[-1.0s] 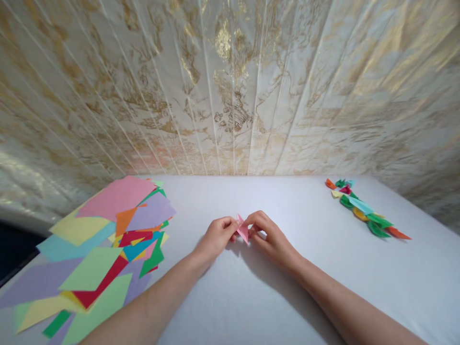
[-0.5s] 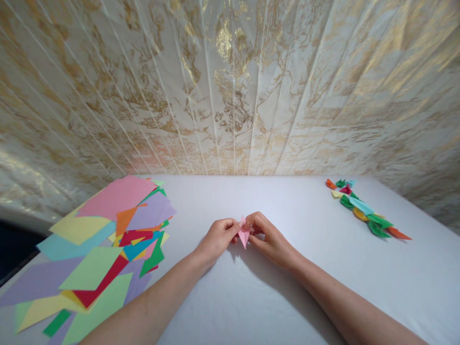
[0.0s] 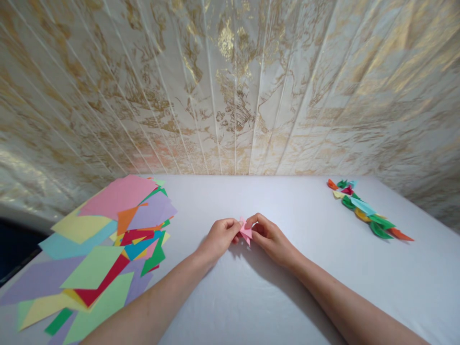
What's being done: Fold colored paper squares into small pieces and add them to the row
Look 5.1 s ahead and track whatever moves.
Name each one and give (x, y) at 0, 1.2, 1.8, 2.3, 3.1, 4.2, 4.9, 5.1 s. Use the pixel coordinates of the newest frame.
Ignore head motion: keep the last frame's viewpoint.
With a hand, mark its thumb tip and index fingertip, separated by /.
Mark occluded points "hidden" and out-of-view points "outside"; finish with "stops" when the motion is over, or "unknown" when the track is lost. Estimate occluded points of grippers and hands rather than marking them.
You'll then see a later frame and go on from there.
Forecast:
small pink folded paper piece: (246, 232) (249, 228) (248, 227) (246, 224) (244, 223) (246, 230) (245, 227) (244, 225)
left hand: (245, 221)/(242, 236) (252, 230)/(249, 237) (248, 225)/(245, 232) (247, 226)/(245, 226) (245, 221)/(246, 225) (253, 231)/(251, 240) (248, 231)/(247, 238) (248, 229)/(247, 237)
right hand: (248, 231)/(248, 231) (247, 224)/(252, 226) (253, 223)/(254, 234) (251, 229)/(250, 231) (259, 231)/(243, 224) (248, 228)/(253, 231) stops

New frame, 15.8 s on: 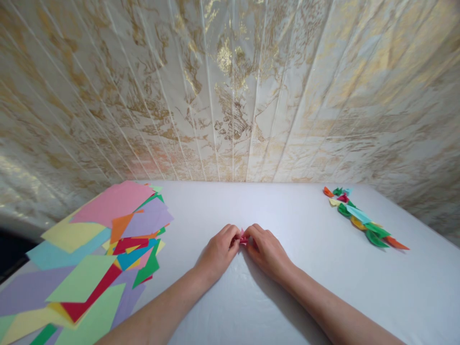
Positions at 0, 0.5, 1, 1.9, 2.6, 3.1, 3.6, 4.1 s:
left hand: (236, 242)/(240, 244) (234, 232)/(237, 240) (237, 239)/(238, 242) (238, 235)/(238, 242) (238, 236)/(237, 244) stops

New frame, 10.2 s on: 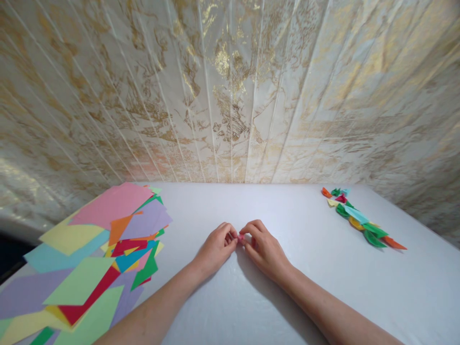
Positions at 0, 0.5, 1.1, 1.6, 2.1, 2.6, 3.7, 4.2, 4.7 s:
left hand: (236, 240)/(237, 241) (239, 243)/(241, 241) (238, 243)/(239, 248) (239, 243)/(240, 248) (240, 243)/(239, 248) (239, 245)/(240, 251) (239, 243)/(240, 249) (235, 240)/(237, 238) (236, 237)/(238, 241)
right hand: (245, 241)/(240, 238) (245, 242)/(241, 246) (246, 243)/(243, 246) (246, 244)/(244, 246) (247, 242)/(245, 245) (246, 244)/(243, 247) (246, 240)/(243, 245) stops

